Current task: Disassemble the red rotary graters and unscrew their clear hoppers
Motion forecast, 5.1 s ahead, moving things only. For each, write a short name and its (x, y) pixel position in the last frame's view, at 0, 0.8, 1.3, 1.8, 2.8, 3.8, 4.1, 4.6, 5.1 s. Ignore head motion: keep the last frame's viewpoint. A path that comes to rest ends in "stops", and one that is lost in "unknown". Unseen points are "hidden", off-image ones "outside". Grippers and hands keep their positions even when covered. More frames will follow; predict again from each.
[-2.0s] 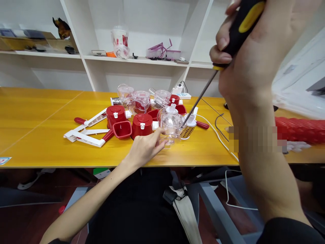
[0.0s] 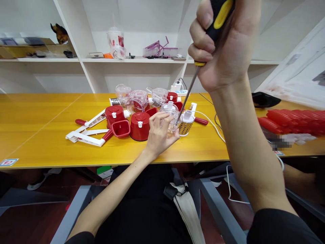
black and yellow screwdriver: (201, 62) (197, 59) (193, 60) (195, 61) stops

